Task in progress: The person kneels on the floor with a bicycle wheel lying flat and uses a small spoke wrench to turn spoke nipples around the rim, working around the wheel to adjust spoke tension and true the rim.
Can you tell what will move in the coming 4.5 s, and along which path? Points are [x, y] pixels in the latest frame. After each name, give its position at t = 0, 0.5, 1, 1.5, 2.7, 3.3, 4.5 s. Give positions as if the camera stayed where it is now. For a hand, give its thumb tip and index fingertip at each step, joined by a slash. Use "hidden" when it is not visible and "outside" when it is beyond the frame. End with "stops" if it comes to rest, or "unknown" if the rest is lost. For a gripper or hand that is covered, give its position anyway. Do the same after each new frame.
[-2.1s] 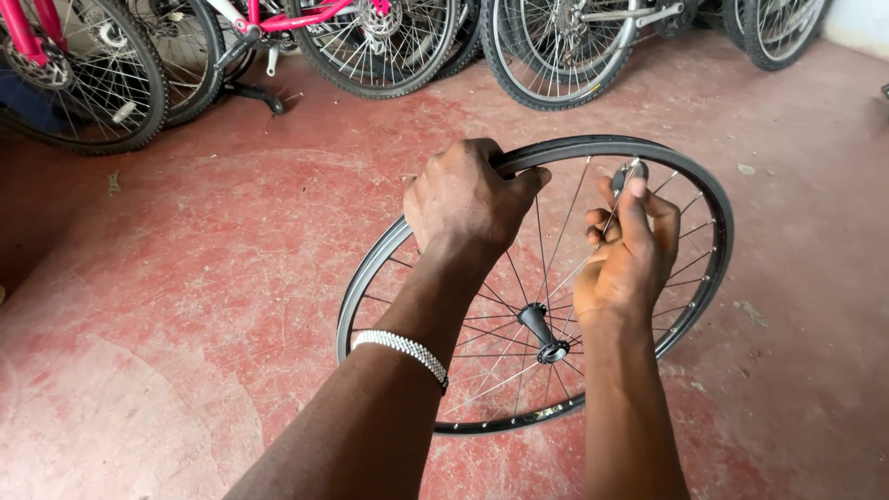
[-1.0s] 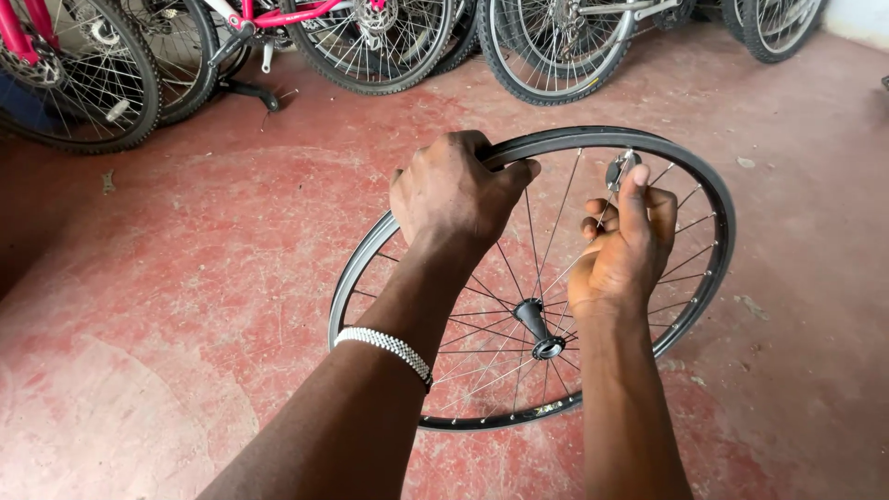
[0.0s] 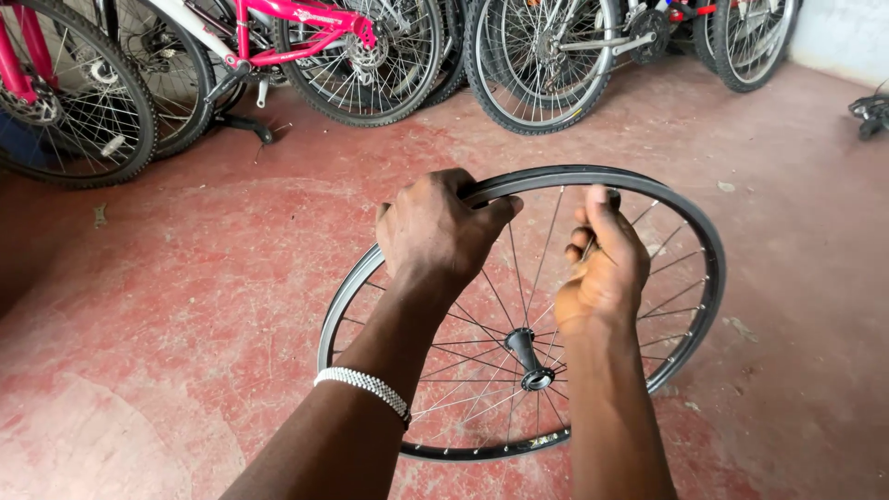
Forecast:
bare bicycle wheel with black and silver rim: [528, 357] [532, 346] [511, 341] [518, 337] [518, 349] [533, 333] [525, 339]
small round spoke wrench: [608, 201] [599, 195] [579, 199] [581, 200] [592, 211] [641, 233] [578, 187]
left hand: [509, 210]/[483, 208] [507, 201]/[479, 205] [550, 193]/[521, 168] [539, 169]/[530, 173] [535, 184]/[546, 186] [539, 166]/[537, 172] [532, 161]/[539, 157]
right hand: [598, 185]/[594, 206] [577, 206]/[598, 210] [555, 215]/[574, 215] [556, 222]/[571, 218] [586, 211]/[587, 208] [638, 232]/[648, 242] [550, 195]/[562, 165]

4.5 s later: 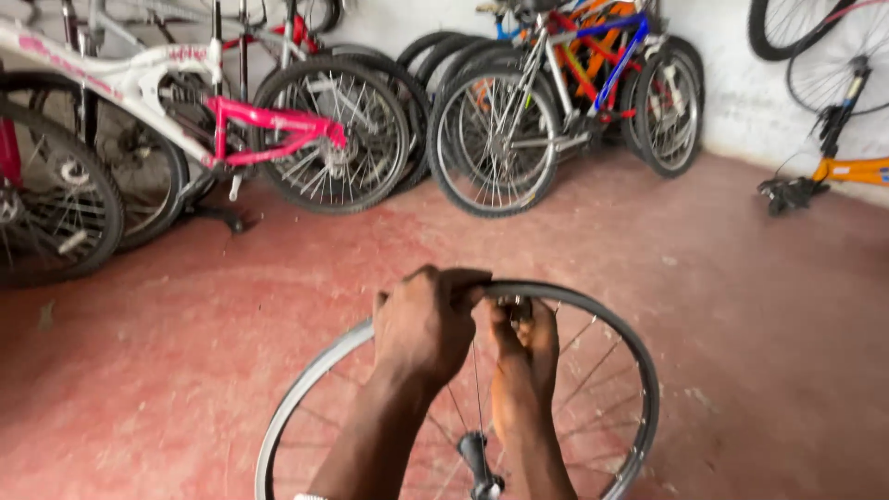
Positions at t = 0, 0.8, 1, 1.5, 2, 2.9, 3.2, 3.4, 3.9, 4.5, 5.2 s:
bare bicycle wheel with black and silver rim: [478, 462] [478, 471] [478, 482] [473, 484] [470, 480] [475, 484] [470, 489] [474, 480] [481, 471] stops
small round spoke wrench: [518, 310] [507, 311] [516, 321] [509, 322] [513, 320] [516, 326] [521, 327] [515, 331] [520, 327] [507, 320] [499, 309]
left hand: [474, 294]/[482, 287] [467, 298]/[481, 290] [477, 306]/[490, 296] [471, 305]/[484, 293] [476, 307]/[491, 294] [474, 308]/[486, 299] [479, 312]/[490, 304] [475, 311]/[487, 303] [479, 307]/[485, 296] [469, 304]/[473, 297] [462, 300]/[464, 298]
right hand: [494, 317]/[503, 290] [504, 316]/[496, 305] [500, 310]/[492, 329] [510, 334]/[496, 336] [504, 311]/[497, 334] [491, 313]/[527, 336] [503, 314]/[498, 331] [495, 323]/[506, 327] [500, 319]/[532, 346] [500, 317]/[511, 313] [484, 318]/[505, 301]

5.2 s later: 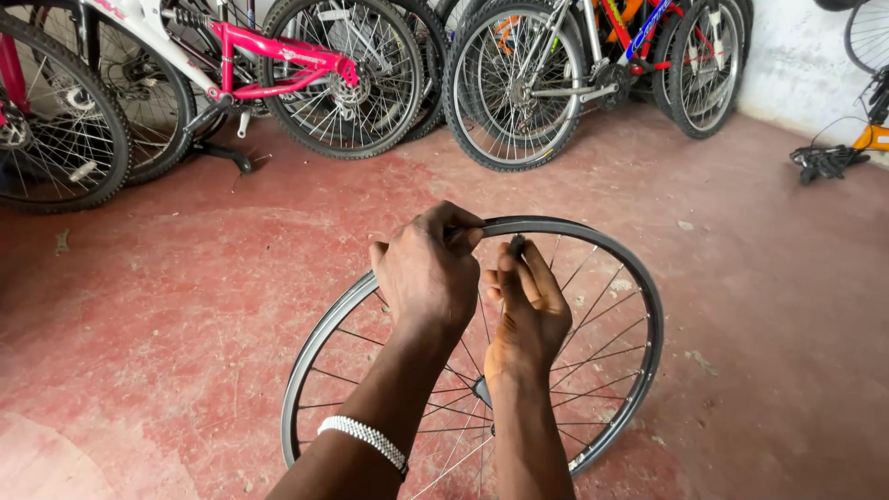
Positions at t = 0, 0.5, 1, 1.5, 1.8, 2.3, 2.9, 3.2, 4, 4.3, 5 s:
bare bicycle wheel with black and silver rim: [490, 401] [483, 402] [485, 397] [488, 397] [484, 397] [488, 400] [497, 400] [495, 400] [499, 385] [501, 384] [487, 392]
small round spoke wrench: [517, 249] [529, 252] [531, 253] [524, 249] [518, 248] [565, 260] [544, 276] [548, 257] [550, 240] [548, 242] [516, 248]
left hand: [478, 235]/[481, 234] [499, 238]/[496, 237] [500, 234]/[498, 237] [489, 230]/[486, 235] [485, 228]/[481, 232] [464, 233]/[474, 235] [462, 230]/[469, 233] [460, 231]/[466, 232] [458, 229]/[467, 232] [460, 225]/[462, 230] [497, 244]/[511, 217]
right hand: [501, 256]/[522, 241] [511, 240]/[508, 264] [514, 242]/[513, 249] [525, 243]/[533, 248] [518, 247]/[525, 248] [565, 267]/[569, 269] [552, 284]/[546, 273] [549, 270]/[543, 250] [545, 258]/[552, 242] [544, 250]/[577, 246] [551, 251]/[523, 258]

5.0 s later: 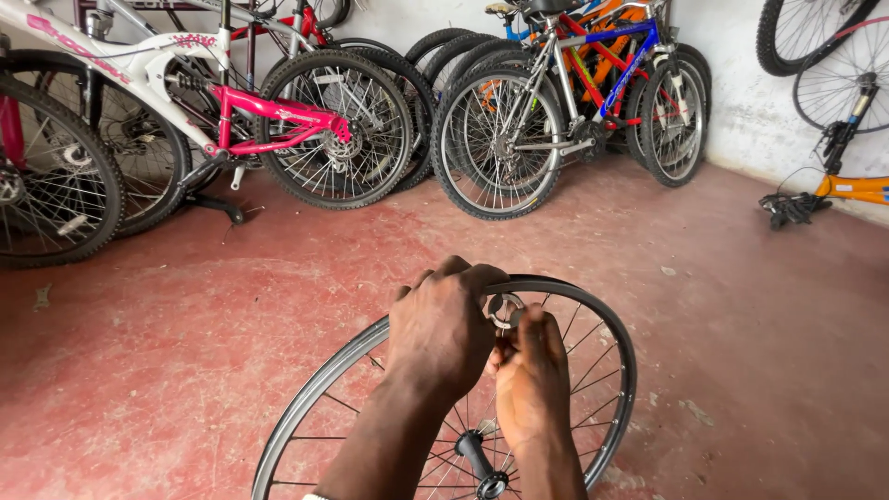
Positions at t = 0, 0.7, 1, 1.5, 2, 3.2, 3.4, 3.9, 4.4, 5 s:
bare bicycle wheel with black and silver rim: [479, 461] [477, 457] [481, 460] [480, 458] [476, 460] [476, 459] [479, 465] [481, 469] [476, 480] [490, 499]
small round spoke wrench: [504, 311] [509, 305] [519, 306] [515, 304] [514, 308] [514, 310] [517, 315] [515, 314] [499, 324] [516, 329]
left hand: [486, 311]/[499, 284] [483, 308]/[498, 282] [495, 307]/[507, 285] [480, 317]/[505, 284] [481, 317]/[504, 282] [491, 307]/[508, 291] [496, 318]/[512, 291] [483, 310]/[509, 293] [472, 314]/[484, 299] [488, 336]/[502, 310]
right hand: [538, 316]/[512, 320] [500, 332]/[510, 313] [493, 318]/[492, 328] [521, 321]/[511, 334] [492, 319]/[498, 318] [517, 316]/[517, 328] [494, 308]/[531, 322] [497, 311]/[503, 319] [504, 326]/[502, 333] [502, 324]/[518, 327]

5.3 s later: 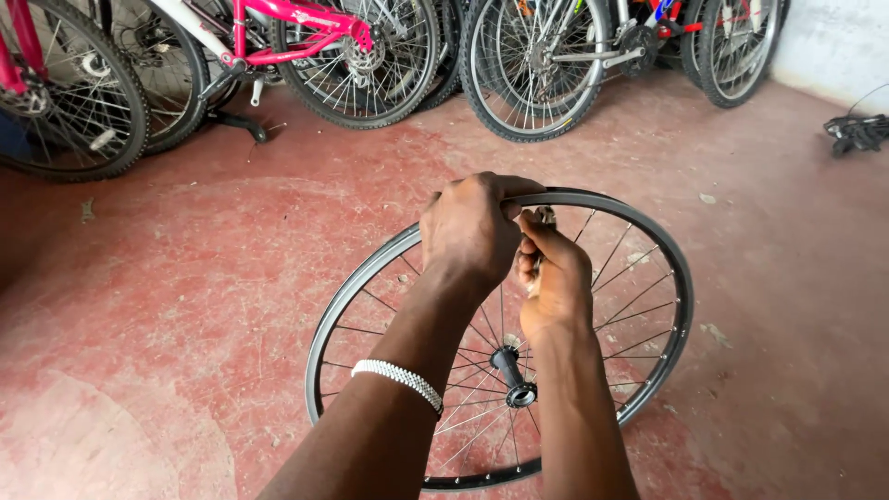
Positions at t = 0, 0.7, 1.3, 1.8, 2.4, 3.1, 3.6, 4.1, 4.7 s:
bare bicycle wheel with black and silver rim: [513, 375] [520, 366] [529, 368] [517, 364] [521, 358] [526, 358] [531, 359] stops
small round spoke wrench: [543, 219] [547, 209] [552, 219] [554, 231] [587, 229] [598, 221] [597, 218] [598, 218] [604, 228]
right hand: [527, 214]/[531, 237] [531, 214]/[543, 223] [553, 233]/[546, 211] [521, 233]/[559, 224] [597, 243]/[581, 221] [576, 221]/[578, 213] [575, 218]/[576, 212] [572, 217]/[588, 199] [587, 213]/[568, 226]

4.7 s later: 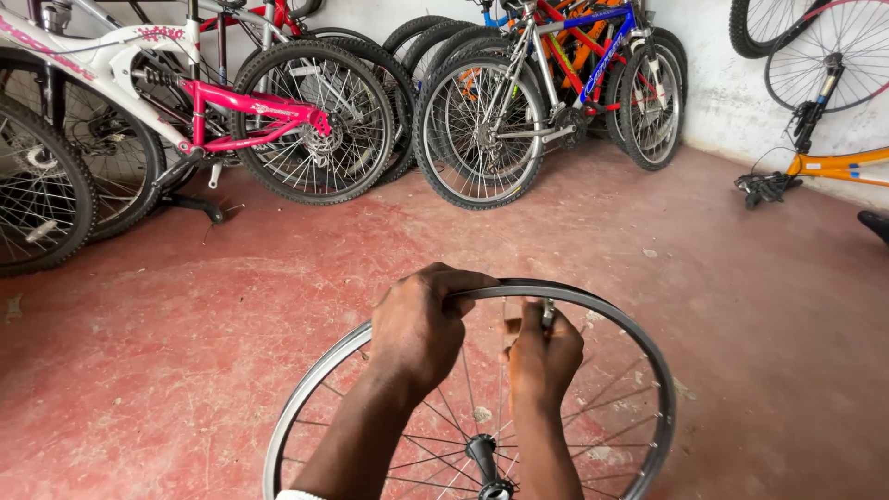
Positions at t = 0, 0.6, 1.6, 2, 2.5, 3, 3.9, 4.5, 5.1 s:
bare bicycle wheel with black and silver rim: [486, 465] [488, 462] outside [514, 488] [510, 472] [506, 474] [511, 467] [513, 475] [507, 478]
small round spoke wrench: [547, 314] [536, 305] [556, 336] [569, 331] [549, 314] [569, 319] [552, 312] [570, 322] [574, 328]
left hand: [454, 306]/[486, 291] [454, 302]/[478, 286] [466, 330]/[486, 311] [462, 329]/[497, 307] [452, 317]/[475, 300] [466, 317]/[500, 297] [466, 317]/[482, 297] [481, 326]/[499, 307] [479, 329]/[499, 311]
right hand: [530, 301]/[514, 313] [533, 318]/[524, 313] [514, 343]/[540, 343] [538, 334]/[574, 362] [545, 332]/[535, 331] [557, 315]/[565, 334] [549, 330]/[549, 331] [542, 313]/[567, 327] [554, 323]/[557, 336]

